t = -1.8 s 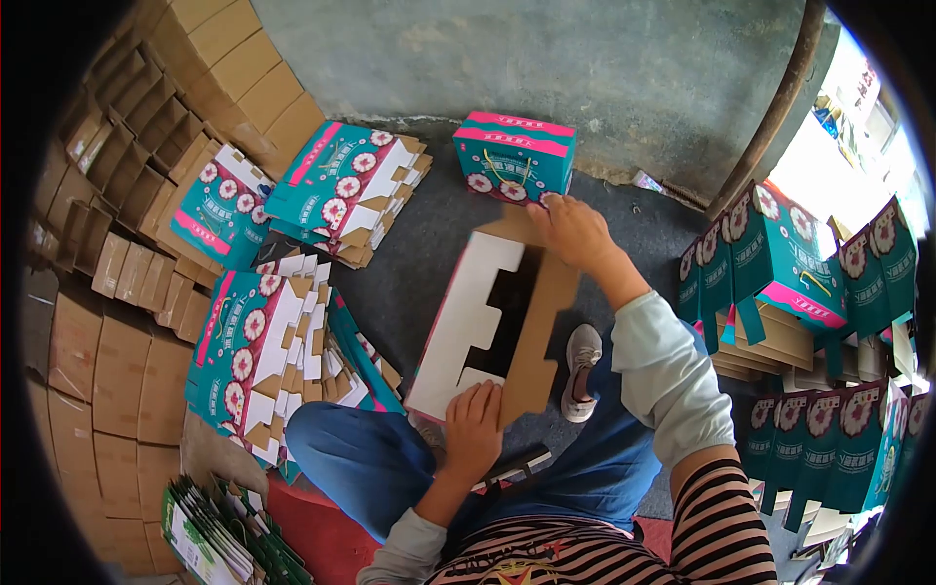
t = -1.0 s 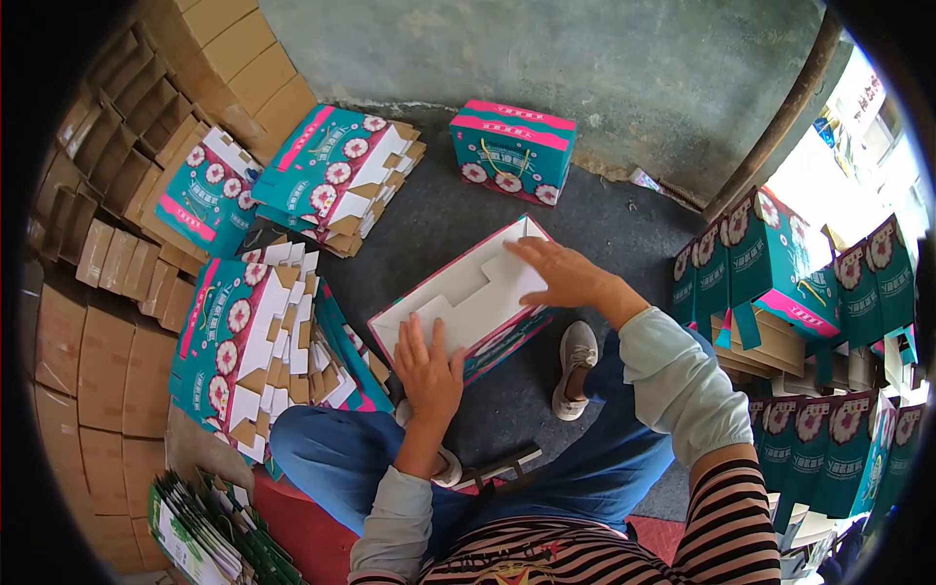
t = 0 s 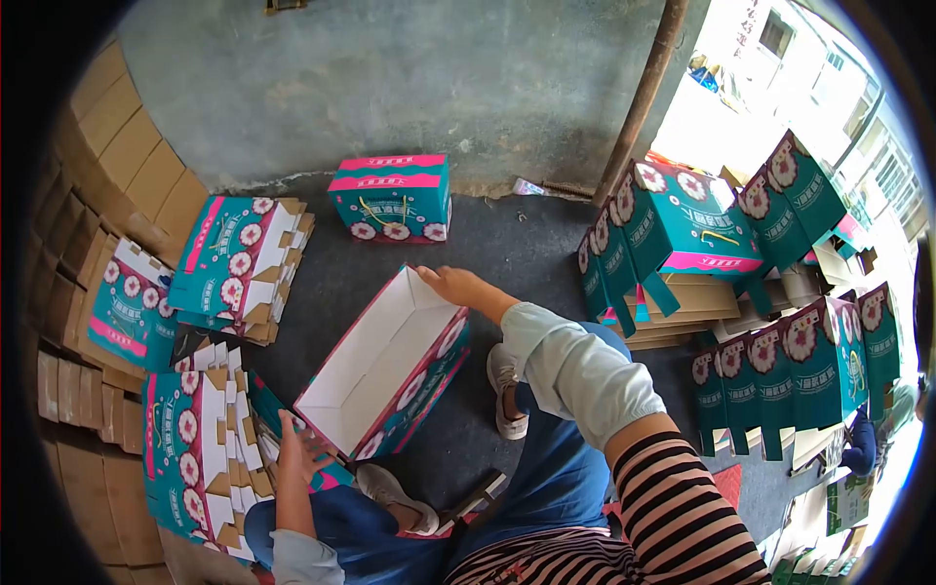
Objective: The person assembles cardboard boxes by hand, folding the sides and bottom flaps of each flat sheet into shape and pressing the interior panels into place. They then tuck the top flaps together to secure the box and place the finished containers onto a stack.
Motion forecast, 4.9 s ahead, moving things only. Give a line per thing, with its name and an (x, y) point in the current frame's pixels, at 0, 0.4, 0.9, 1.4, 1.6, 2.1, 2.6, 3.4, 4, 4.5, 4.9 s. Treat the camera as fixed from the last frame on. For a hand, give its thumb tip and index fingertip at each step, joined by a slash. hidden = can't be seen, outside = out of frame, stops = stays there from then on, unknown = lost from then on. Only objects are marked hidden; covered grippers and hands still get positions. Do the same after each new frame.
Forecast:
teal and pink cardboard gift box: (385, 366) (369, 365) (297, 293) (369, 361) (400, 370) (394, 375) (395, 373) (394, 371) (398, 380) stops
left hand: (286, 408)/(315, 420) (268, 405)/(314, 403) (256, 423)/(259, 394) (295, 425)/(309, 419) (348, 428)/(329, 413) (357, 420)/(342, 410) (360, 425)/(346, 403) (355, 422)/(345, 406) (342, 407)/(318, 386) (368, 405)/(335, 369) (366, 403)/(340, 368)
right hand: (416, 275)/(436, 275) (421, 248)/(423, 286) (456, 211)/(435, 230) (447, 301)/(440, 308) (465, 320)/(460, 319) (441, 343)/(438, 333) (437, 361)/(441, 345) (423, 310)/(413, 287) (440, 331)/(432, 309) (449, 348)/(419, 310) (449, 337)/(415, 311)

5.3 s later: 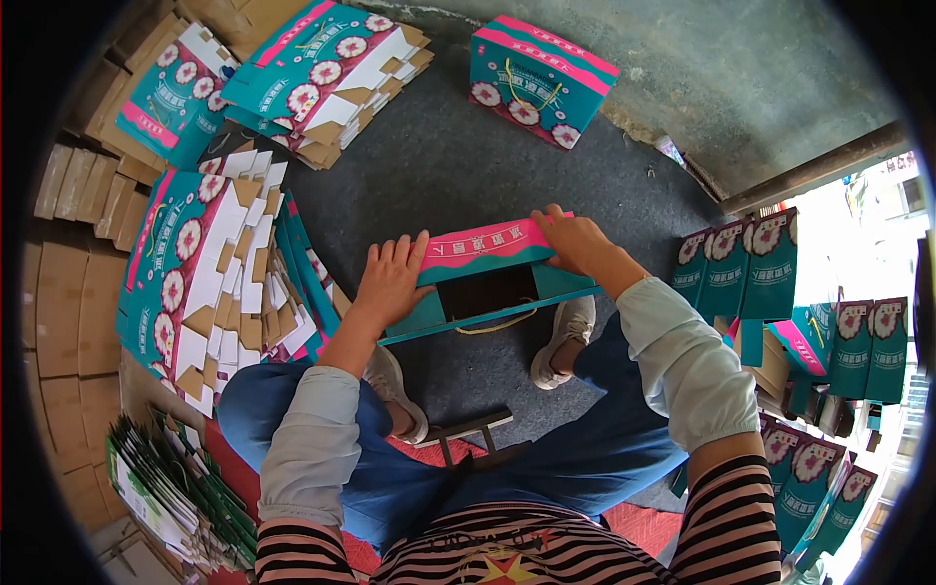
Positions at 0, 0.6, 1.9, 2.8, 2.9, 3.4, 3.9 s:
left hand: (426, 288)/(423, 233) (431, 290)/(431, 239) (412, 293)/(414, 253) stops
right hand: (554, 265)/(536, 213) (549, 319)/(549, 281) (555, 263)/(569, 277) (545, 287)/(538, 274) (538, 287)/(534, 274) (555, 271)/(550, 250) (555, 268)/(565, 232)

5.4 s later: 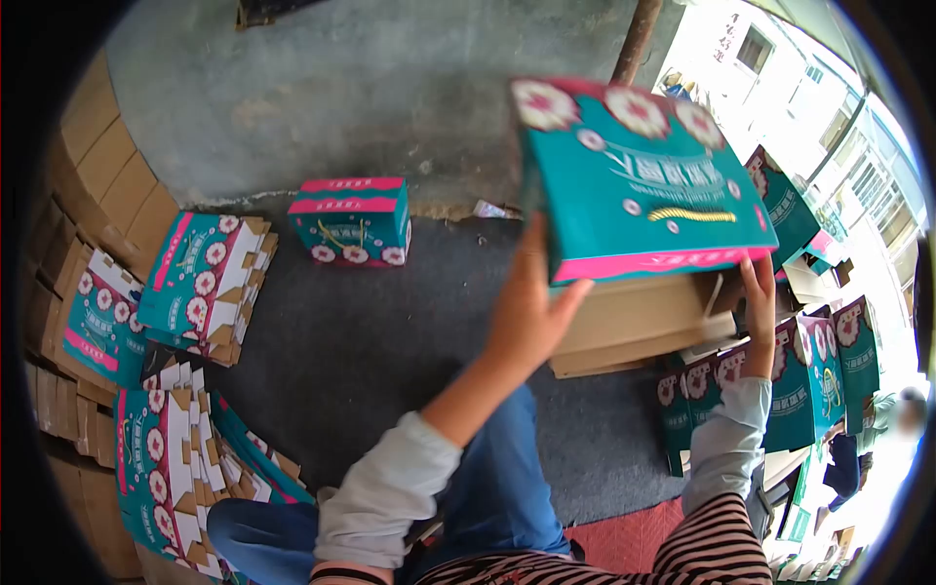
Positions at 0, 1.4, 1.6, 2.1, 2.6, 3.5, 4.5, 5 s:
teal and pink cardboard gift box: (158, 468) (158, 468) (158, 468) (161, 482) (165, 482) (219, 457) (332, 383) (334, 369)
left hand: (582, 278)/(540, 215) (417, 535)/(402, 499) (235, 558)/(215, 542) (213, 550)/(182, 539) (196, 537)/(179, 523) (100, 430)/(101, 423) (266, 434)/(246, 394) (304, 430)/(288, 376)
right hand: (745, 258)/(749, 233) (494, 406)/(482, 385) (347, 445)/(323, 428) (321, 448)/(307, 437) (324, 451)/(310, 438) (278, 499)/(246, 437) (328, 362)/(333, 364) (321, 335)/(333, 339)

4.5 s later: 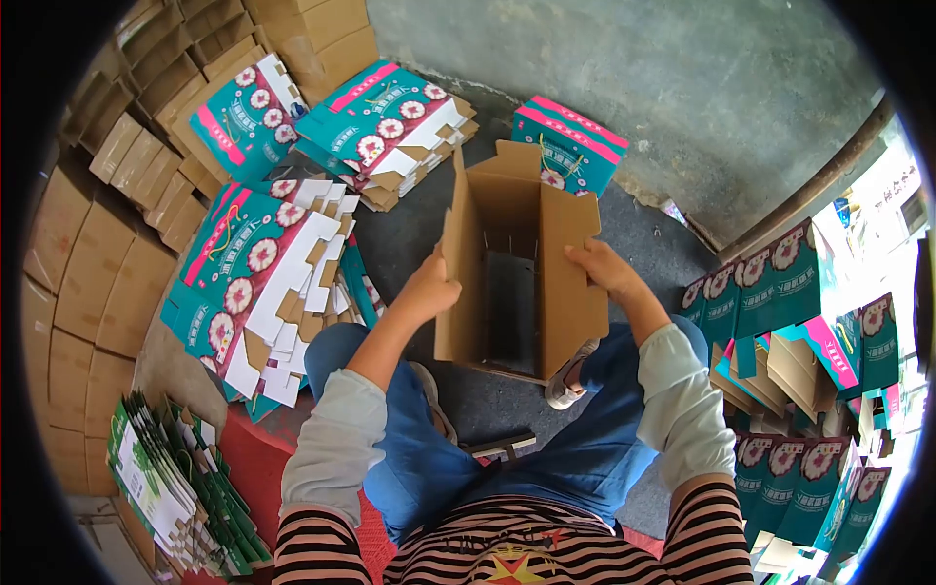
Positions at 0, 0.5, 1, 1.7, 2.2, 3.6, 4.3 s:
teal and pink cardboard gift box: (519, 271) (522, 255) (518, 261) (550, 265) (558, 261) (523, 264) (528, 262)
left hand: (450, 278)/(449, 233) (491, 295)/(509, 239) (505, 295)/(520, 240) (531, 293)/(527, 277) (549, 327)/(547, 290) (496, 301)/(459, 269) (515, 318)/(500, 283)
right hand: (565, 247)/(558, 252) (553, 224)/(555, 233) (523, 330)/(541, 319) (556, 335)/(559, 297) (559, 220)/(584, 177) (604, 244)/(597, 228) (568, 292)/(553, 244)

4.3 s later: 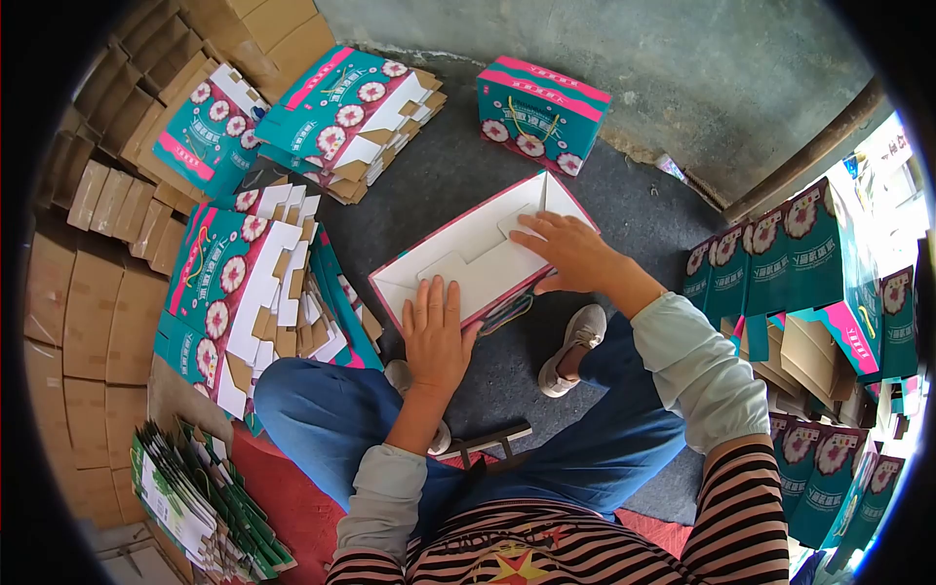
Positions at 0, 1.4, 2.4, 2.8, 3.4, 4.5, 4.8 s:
teal and pink cardboard gift box: (486, 256) (445, 188) (487, 289) (476, 287) (484, 292) (492, 292) (484, 295)
left hand: (477, 323)/(455, 286) (344, 292)/(357, 271) (371, 293)/(380, 280) (382, 289)/(376, 281) (441, 316)/(419, 301) (383, 327)/(385, 322) (394, 313)/(398, 318)
right hand: (539, 285)/(514, 231) (609, 144)/(578, 175) (536, 250)/(542, 243) (540, 269)/(535, 232) (539, 256)/(538, 248) (553, 262)/(555, 228) (551, 275)/(534, 228)

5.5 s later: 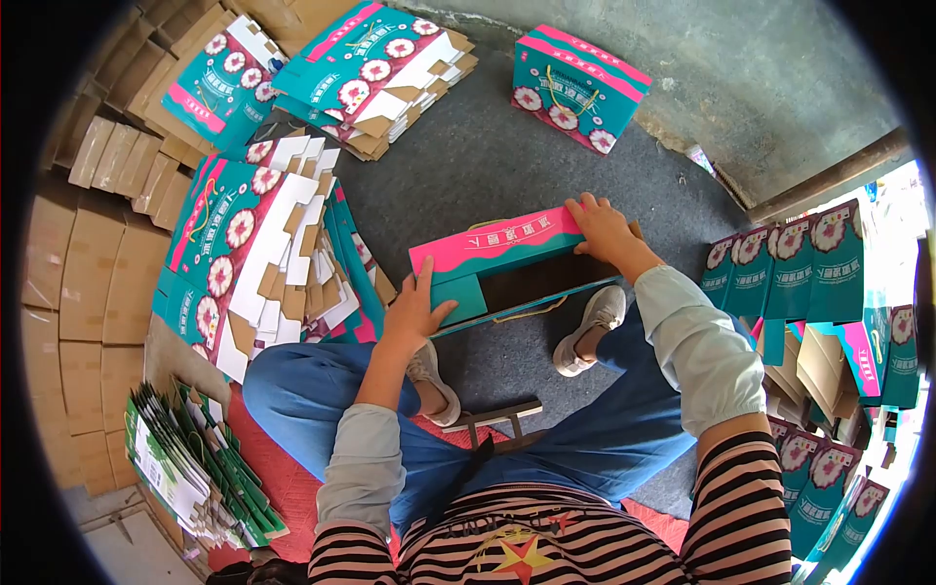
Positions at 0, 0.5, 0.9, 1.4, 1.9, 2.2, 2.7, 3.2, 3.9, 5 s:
teal and pink cardboard gift box: (515, 271) (513, 264) (519, 268) (518, 267) (510, 265) (570, 183) (892, 307) (895, 310) (908, 296) (908, 296)
left hand: (451, 303)/(426, 259) (452, 304)/(424, 256) (452, 305)/(425, 256) (453, 302)/(420, 253) (446, 292)/(433, 287) (470, 237)/(441, 206) (876, 331)/(891, 262) (873, 333)/(884, 286) unknown
right hand: (579, 252)/(570, 203) (583, 242)/(578, 198) (589, 252)/(589, 247) (586, 263)/(593, 229) (584, 264)/(603, 242) (689, 198)/(730, 170) (888, 405)/(902, 408) (887, 400)/(898, 407) unknown

